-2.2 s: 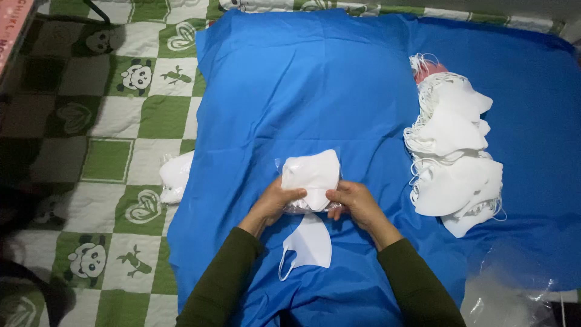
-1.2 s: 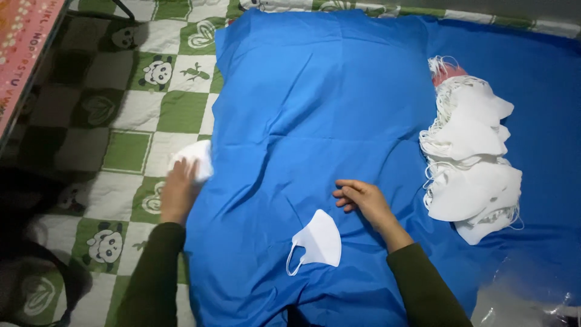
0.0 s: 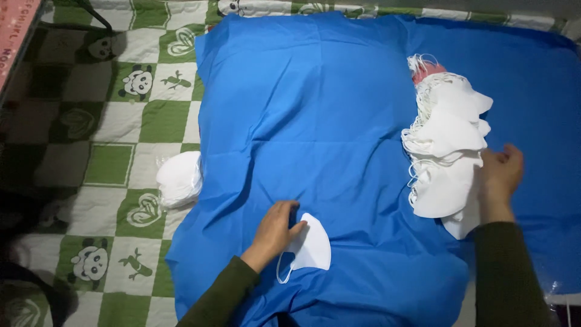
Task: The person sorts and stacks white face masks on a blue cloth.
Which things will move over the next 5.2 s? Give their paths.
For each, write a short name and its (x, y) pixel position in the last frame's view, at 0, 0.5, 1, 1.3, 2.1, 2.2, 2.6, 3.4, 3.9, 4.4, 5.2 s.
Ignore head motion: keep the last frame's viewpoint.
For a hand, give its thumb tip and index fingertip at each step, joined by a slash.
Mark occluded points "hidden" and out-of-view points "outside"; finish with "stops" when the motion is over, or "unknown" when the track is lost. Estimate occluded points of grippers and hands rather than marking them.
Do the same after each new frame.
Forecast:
white face mask: (312, 243) (315, 223) (315, 225) (307, 221) hidden hidden hidden hidden hidden hidden hidden
bunch of white face masks: (451, 133) (447, 131) (434, 141) (334, 257) (313, 224) (314, 223) stops
bunch of white face masks: hidden hidden hidden hidden (470, 174) (470, 174) (470, 174) (470, 174) (481, 178) (483, 181) (484, 181)
left hand: (304, 224)/(296, 204) (307, 214)/(309, 202) (308, 213)/(308, 195) (299, 192)/(300, 164) (313, 218)/(300, 209) (312, 216)/(299, 205) (311, 225)/(306, 203) stops
right hand: (485, 152)/(507, 147) (459, 150)/(488, 134) (457, 152)/(467, 132) (357, 237)/(347, 223) (350, 198)/(337, 185) (352, 197)/(342, 183) (406, 180)/(401, 170) (482, 192)/(515, 169) (487, 196)/(507, 169) (493, 199)/(505, 176) (493, 197)/(514, 174)

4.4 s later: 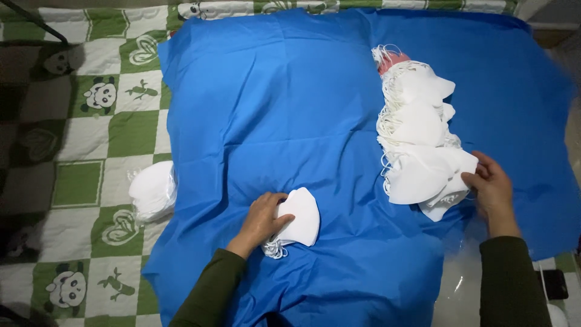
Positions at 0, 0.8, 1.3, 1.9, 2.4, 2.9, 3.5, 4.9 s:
bunch of white face masks: (423, 84) (423, 84) (423, 84) (423, 84) (423, 84) (423, 84) (449, 66) (349, 212)
bunch of white face masks: (453, 162) (454, 162) (454, 163) (455, 162) (441, 167) stops
right hand: (465, 178)/(475, 155) (465, 176)/(483, 153) (465, 178)/(477, 156) (463, 179)/(481, 157) (468, 167)/(483, 149) (466, 109)/(468, 110) (470, 86)/(482, 77) (375, 218)/(379, 194)

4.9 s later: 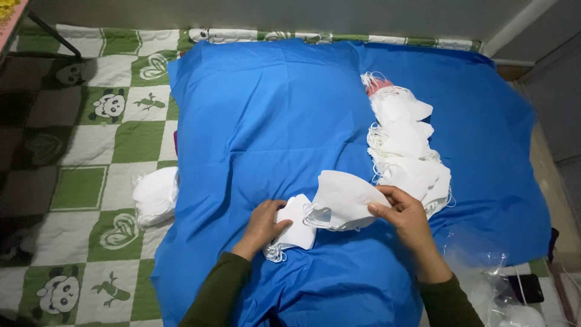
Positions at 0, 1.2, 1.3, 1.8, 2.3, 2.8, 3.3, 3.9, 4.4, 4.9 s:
bunch of white face masks: (348, 200) (315, 239) (305, 237) (298, 228) (299, 231) (299, 231) (299, 231) (299, 231) hidden hidden
white face mask: (405, 182) (405, 182) (405, 182) (405, 182) (405, 182) (405, 182) (402, 186) (393, 193) (300, 233) (299, 232)
left hand: (290, 225)/(285, 205) (307, 247)/(303, 236) (301, 242)/(297, 227) (290, 233)/(289, 203) (291, 230)/(283, 203) (292, 236)/(288, 213) (293, 236)/(288, 212) (293, 233)/(288, 210) (278, 210)/(284, 204) (290, 231)/(283, 208)
right hand: (370, 208)/(373, 188) (336, 222)/(325, 217) (334, 219)/(324, 197) (311, 231)/(315, 196) (336, 222)/(345, 196) (416, 195)/(439, 195) (418, 194)/(427, 196) (406, 192)/(411, 184) (312, 220)/(314, 212) (397, 180)/(402, 165)

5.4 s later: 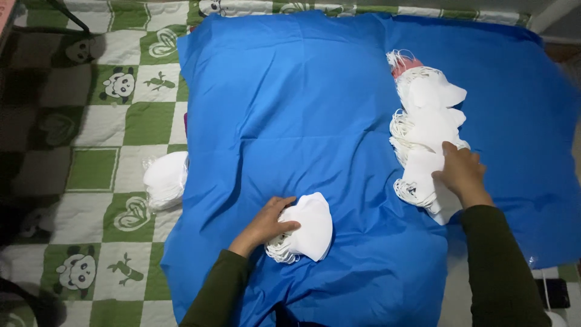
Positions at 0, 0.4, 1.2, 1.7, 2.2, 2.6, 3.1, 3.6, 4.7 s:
bunch of white face masks: (428, 173) (413, 179) (299, 234) (300, 239) stops
white face mask: hidden hidden hidden (309, 232) (306, 234) (305, 232) (304, 224) (306, 173) (301, 163)
left hand: (298, 226)/(293, 201) (298, 225)/(292, 199) (291, 240)/(289, 213) (298, 225)/(296, 216) (297, 225)/(294, 219) (294, 221)/(292, 221) (302, 234)/(297, 207) (283, 172)/(276, 158) (288, 202)/(290, 191)
right hand: (435, 175)/(445, 147) (429, 177)/(421, 176) (339, 220)/(326, 214) (330, 215)/(323, 202) (325, 217)/(320, 206) (324, 217)/(319, 206) (320, 228)/(326, 226) (328, 177)/(336, 145) (323, 171)/(316, 157)

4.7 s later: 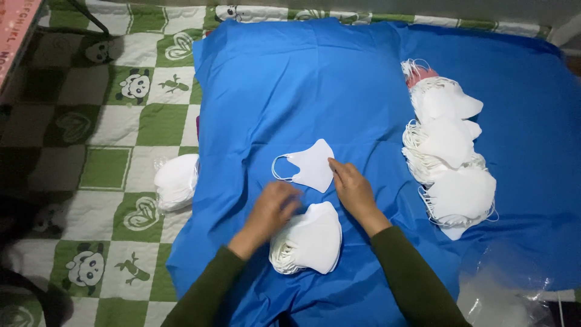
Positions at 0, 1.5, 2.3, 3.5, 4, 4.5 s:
white face mask: (316, 239) (317, 218) (315, 163) stops
left hand: (299, 205)/(302, 194) (300, 219)/(291, 194) (282, 159)/(283, 149) (289, 186)/(288, 166) (305, 230)/(302, 227) (304, 229)/(299, 228)
right hand: (336, 175)/(329, 160) (337, 222)/(335, 210) (333, 171)/(329, 154) (340, 177)/(342, 154) (339, 226)/(330, 213) (324, 245)/(320, 233)

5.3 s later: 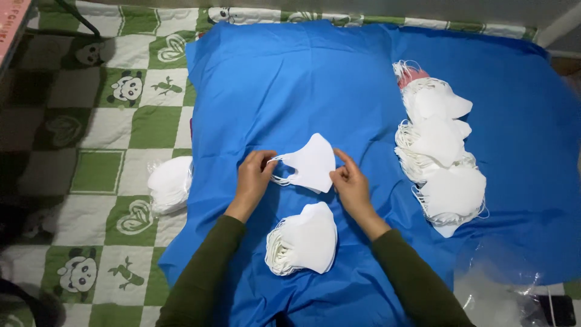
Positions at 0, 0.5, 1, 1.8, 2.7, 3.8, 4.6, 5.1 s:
white face mask: (311, 240) (311, 240) (311, 240) (311, 240) (312, 239) (312, 175) (307, 168) (307, 169)
left hand: (277, 165)/(276, 154) (278, 165)/(275, 153) (274, 167)/(278, 157) (303, 238)/(304, 216) (301, 231)/(298, 228) (278, 173)/(276, 164) stops
right hand: (334, 174)/(336, 151) (327, 175)/(323, 161) (326, 176)/(323, 160) (340, 194)/(336, 178) (328, 226)/(322, 218) (334, 176)/(335, 158) (329, 171)/(317, 161) (328, 170)/(315, 158)

